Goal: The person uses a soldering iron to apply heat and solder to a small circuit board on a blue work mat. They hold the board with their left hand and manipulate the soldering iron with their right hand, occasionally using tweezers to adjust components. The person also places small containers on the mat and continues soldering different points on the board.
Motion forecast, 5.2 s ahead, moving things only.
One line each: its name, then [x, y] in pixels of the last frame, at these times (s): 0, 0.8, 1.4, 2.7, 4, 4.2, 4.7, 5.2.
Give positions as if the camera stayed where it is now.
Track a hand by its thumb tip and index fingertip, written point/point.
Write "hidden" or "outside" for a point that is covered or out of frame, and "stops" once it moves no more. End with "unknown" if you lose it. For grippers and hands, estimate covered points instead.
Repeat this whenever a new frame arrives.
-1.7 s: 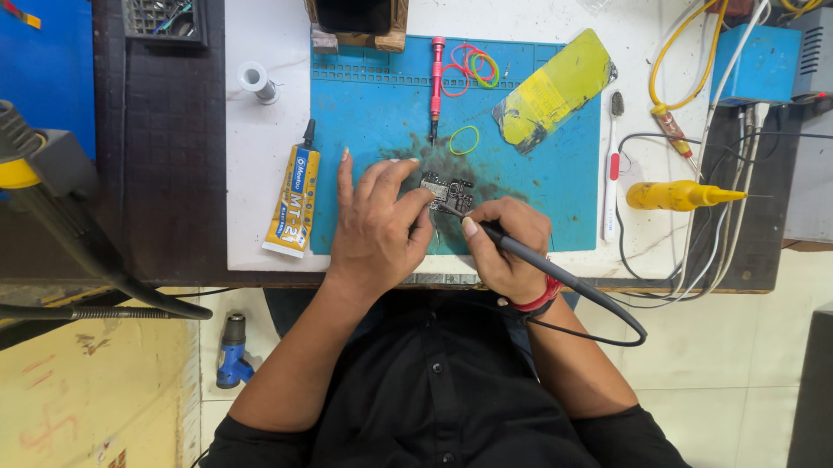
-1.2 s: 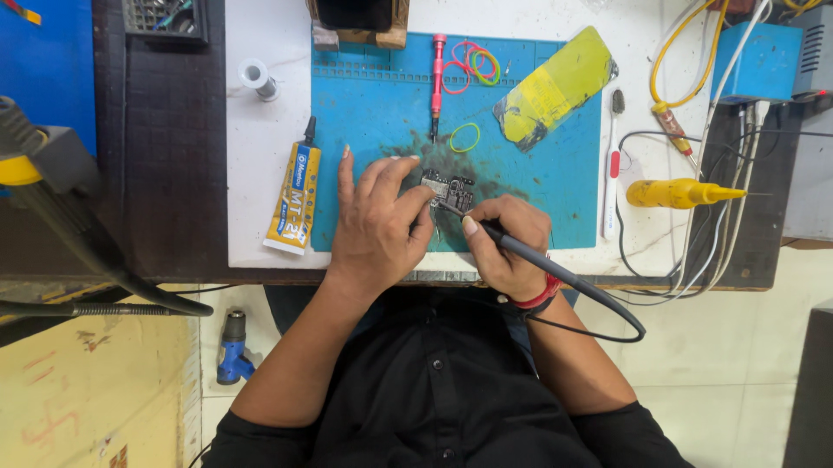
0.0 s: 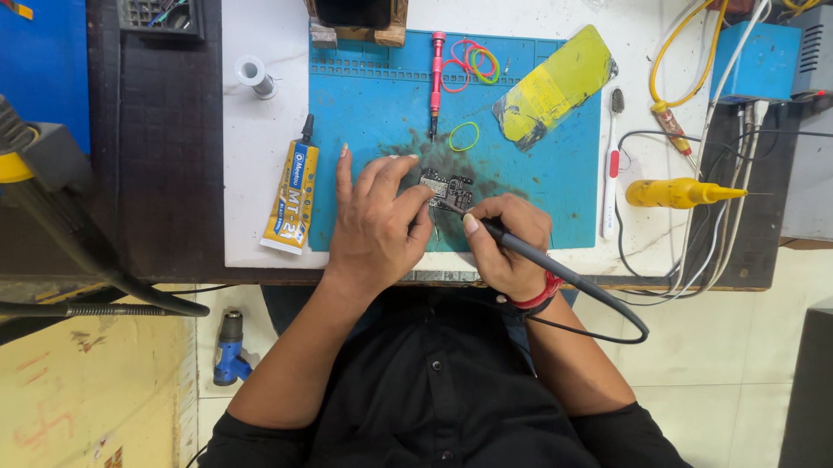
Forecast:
grey-handled soldering iron: [513, 242] [513, 242] [511, 242] [513, 244] [430, 265] [418, 277] [439, 247] [531, 211]
left hand: [426, 210]/[428, 192] [426, 210]/[427, 191] [426, 210]/[427, 192] [426, 210]/[428, 191] [379, 153]/[383, 130] [365, 151]/[369, 130] [377, 156]/[378, 130] [459, 209]/[422, 171]
right hand: [470, 216]/[474, 216] [469, 217]/[475, 216] [470, 217]/[474, 217] [468, 216]/[473, 215] [410, 229]/[413, 234] [398, 249]/[401, 253] [414, 235]/[415, 235] [533, 206]/[522, 165]

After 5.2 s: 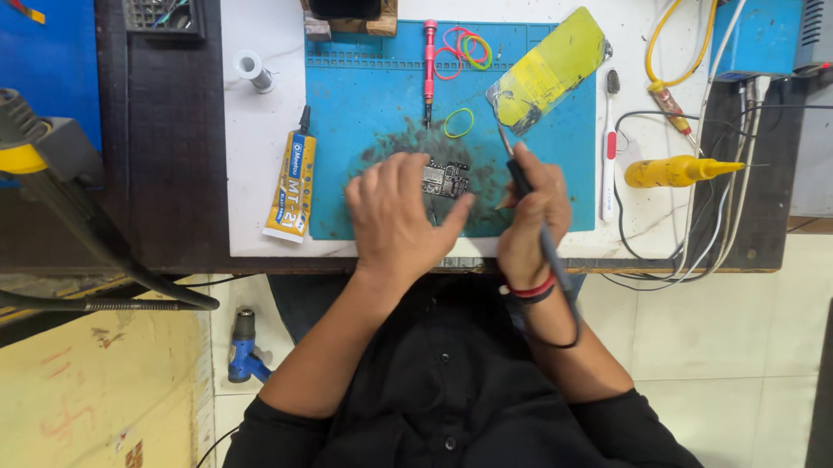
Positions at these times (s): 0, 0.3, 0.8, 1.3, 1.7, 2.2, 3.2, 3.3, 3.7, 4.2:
grey-handled soldering iron: [528, 195] [525, 208] [522, 223] [514, 231] [515, 230] [515, 229] [518, 228] [517, 229] [517, 228] [533, 218]
left hand: [459, 197]/[420, 160] [471, 205]/[448, 143] [452, 218]/[442, 148] [451, 217]/[440, 151] [450, 216]/[442, 155] [452, 216]/[442, 156] stops
right hand: [530, 189]/[518, 150] [506, 193]/[511, 178] [482, 203]/[486, 195] [475, 209]/[477, 203] [475, 209]/[478, 203] [476, 208]/[478, 203] [477, 207]/[479, 200] [477, 206]/[479, 201] [477, 207]/[479, 201] [505, 186]/[512, 181]

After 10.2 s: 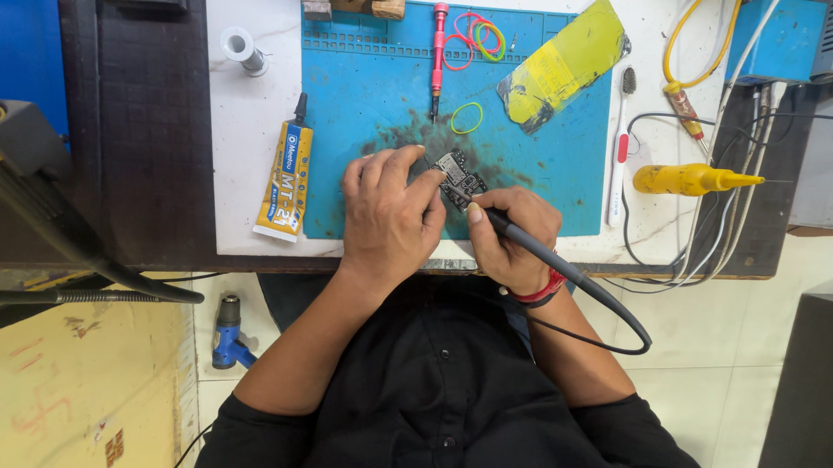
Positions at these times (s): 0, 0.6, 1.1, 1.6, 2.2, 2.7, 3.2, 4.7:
left hand: [436, 195]/[437, 175] [436, 196]/[438, 174] [436, 195]/[438, 175] [436, 195]/[438, 175] [436, 195]/[437, 175] [435, 195]/[438, 175] [436, 195]/[438, 175] [431, 200]/[447, 151]
right hand: [473, 204]/[481, 204] [474, 204]/[481, 203] [476, 203]/[482, 203] [474, 204]/[481, 204] [473, 204]/[481, 204] [474, 205]/[480, 205] [473, 205]/[479, 205] [476, 197]/[482, 178]

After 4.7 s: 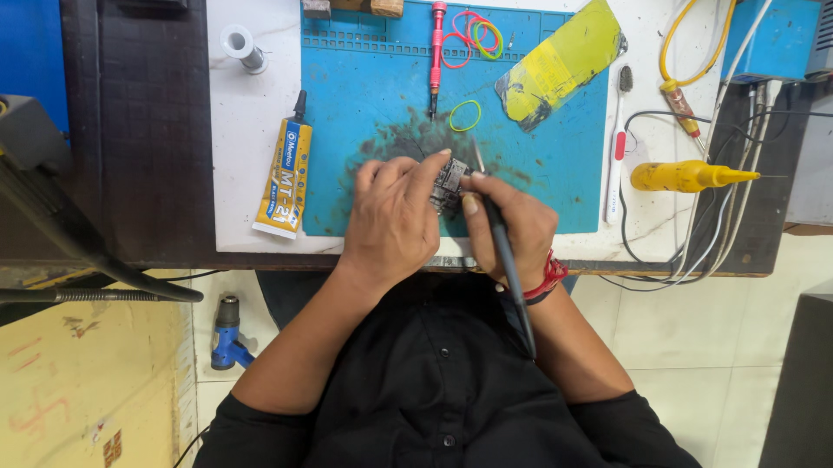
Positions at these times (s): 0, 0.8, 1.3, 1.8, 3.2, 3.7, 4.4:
grey-handled soldering iron: [500, 237] [531, 214] [525, 217] stops
left hand: [429, 198]/[444, 149] [457, 206]/[446, 154] stops
right hand: [474, 195]/[480, 175] [495, 194]/[501, 185] [486, 194]/[491, 191] stops

